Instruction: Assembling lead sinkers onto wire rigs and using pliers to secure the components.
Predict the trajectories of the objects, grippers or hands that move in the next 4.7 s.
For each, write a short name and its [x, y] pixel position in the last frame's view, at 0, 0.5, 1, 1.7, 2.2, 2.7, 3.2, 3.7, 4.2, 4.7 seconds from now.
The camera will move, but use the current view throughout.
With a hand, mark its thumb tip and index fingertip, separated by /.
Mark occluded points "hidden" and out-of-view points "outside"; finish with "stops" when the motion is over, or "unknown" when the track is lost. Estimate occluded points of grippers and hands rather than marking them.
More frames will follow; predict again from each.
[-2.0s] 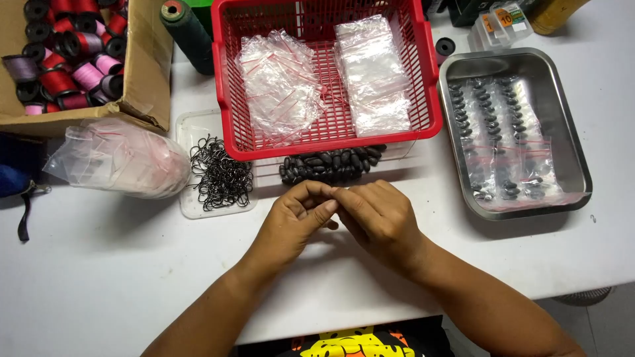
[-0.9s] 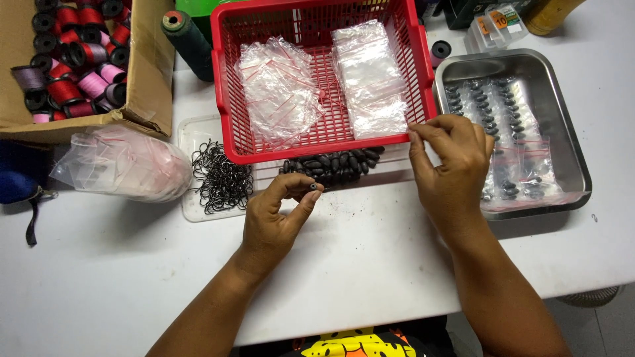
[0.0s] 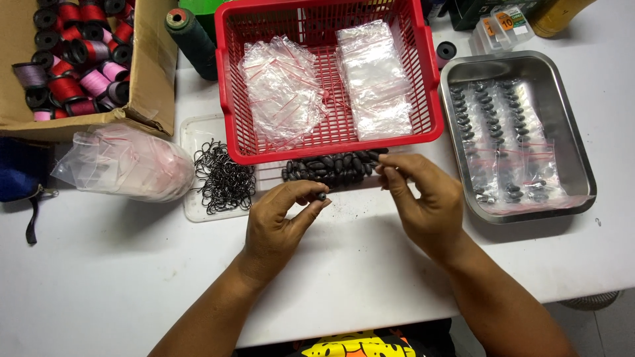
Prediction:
dark oval lead sinker: [321, 196] [345, 168] [345, 179] [342, 178] [346, 176] [345, 174] [347, 184] [350, 177] [349, 175] [352, 180]
thin metal needle: hidden [415, 127] [378, 161] [377, 166] [382, 166] [380, 170] stops
left hand: [326, 199]/[324, 187] [358, 167]/[345, 163] [355, 177]/[341, 176] [350, 173]/[343, 170] [352, 177]/[353, 163] [355, 179]/[342, 163] [360, 183]/[341, 173] [356, 179]/[349, 175] stops
right hand: [388, 165]/[381, 157] [439, 130]/[420, 119] [392, 159]/[380, 152] [389, 165]/[376, 160] [399, 171]/[384, 161] [396, 173]/[382, 163] [396, 176]/[382, 167] stops

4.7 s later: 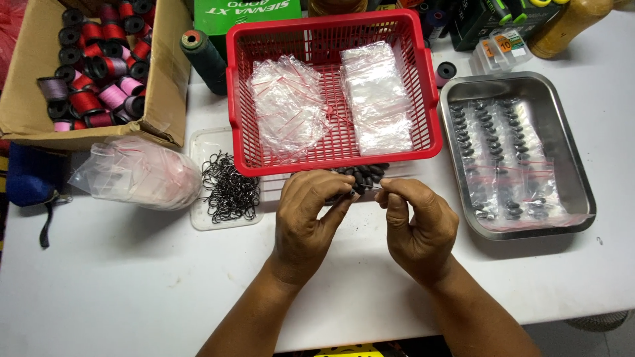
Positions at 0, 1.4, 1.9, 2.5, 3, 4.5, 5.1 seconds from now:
thin metal needle: [380, 187] [378, 189] [374, 200] [374, 202] [373, 202] stops
right hand: [396, 192]/[383, 182] [394, 192]/[381, 183] [394, 205]/[382, 193] [394, 214]/[381, 201] [393, 215]/[378, 202] [392, 216]/[377, 202] [389, 213]/[373, 200]

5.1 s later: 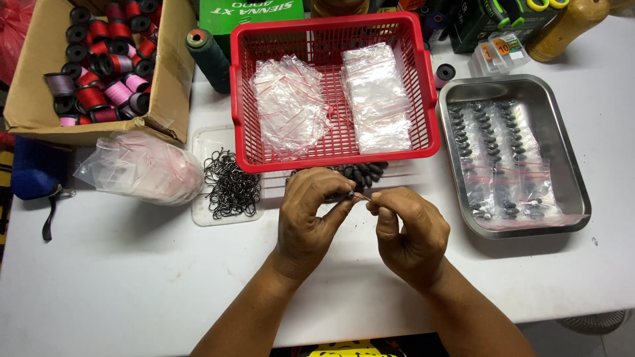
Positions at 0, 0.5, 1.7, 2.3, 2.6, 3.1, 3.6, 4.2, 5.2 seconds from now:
thin metal needle: [368, 199] [373, 184] [377, 195] [377, 201] [375, 196] [372, 193] [376, 195] [376, 198] [365, 209]
left hand: [360, 195]/[350, 191] [362, 196]/[358, 185] [359, 192]/[369, 189] [360, 198]/[369, 197] [356, 193]/[362, 187] [358, 194]/[362, 184] [359, 195]/[363, 187] [362, 196]/[364, 186] [364, 198]/[355, 189]
right hand: [388, 208]/[371, 196] [389, 176]/[378, 164] [378, 167]/[373, 166] [373, 169]/[368, 172] [374, 169]/[370, 170] [374, 168]/[369, 170] [380, 166]/[369, 171] [380, 169]/[372, 175] [362, 180]/[360, 190]

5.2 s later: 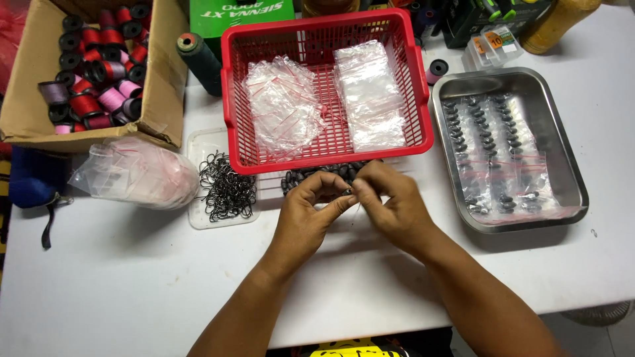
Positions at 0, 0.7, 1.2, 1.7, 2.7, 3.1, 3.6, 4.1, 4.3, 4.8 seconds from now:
thin metal needle: [358, 207] [370, 198] [368, 201] [369, 197] [360, 208] [362, 206] [370, 201] [368, 204] stops
left hand: [357, 197]/[348, 188] [361, 200]/[353, 189] [359, 199]/[356, 189] [355, 195]/[358, 186] [356, 197]/[360, 184] [357, 198]/[358, 186] [357, 193]/[362, 183] [353, 194]/[364, 188] [353, 193]/[365, 189] [354, 194]/[369, 192]
right hand: [355, 179]/[353, 189] [374, 168]/[367, 179] [372, 173]/[367, 184] [377, 167]/[372, 178] [354, 179]/[358, 190] [360, 171]/[362, 183] [369, 168]/[371, 178] [362, 173]/[364, 185] [353, 178]/[356, 189] [360, 173]/[362, 189]

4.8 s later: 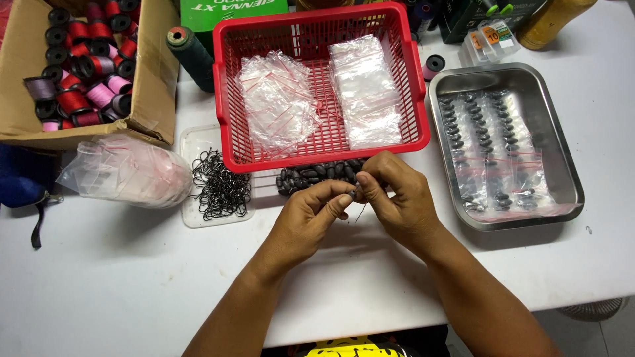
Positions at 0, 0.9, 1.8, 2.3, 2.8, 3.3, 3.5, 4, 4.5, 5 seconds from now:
dark oval lead sinker: [353, 194] [352, 193] [350, 196] [351, 197] [353, 195] [343, 194] [345, 195] [340, 196] [345, 195] [348, 193]
thin metal needle: [364, 206] [361, 204] [359, 208] [367, 203] [362, 205] [354, 204] [356, 208] [351, 211] [357, 209] [361, 201]
left hand: [350, 193]/[365, 191] [353, 196]/[361, 190] [352, 194]/[364, 190] [350, 196]/[368, 198] [352, 194]/[364, 188] [354, 199]/[353, 188] [357, 200]/[354, 191] [354, 202]/[349, 191] [350, 199]/[352, 187] [348, 195]/[353, 185]
right hand: [356, 172]/[358, 187] [355, 172]/[359, 186] [354, 177]/[354, 188] [372, 165]/[370, 177] [365, 168]/[365, 182] [351, 173]/[352, 189] [347, 177]/[352, 192] [342, 181]/[349, 196] [346, 175]/[353, 188] [354, 173]/[353, 184]

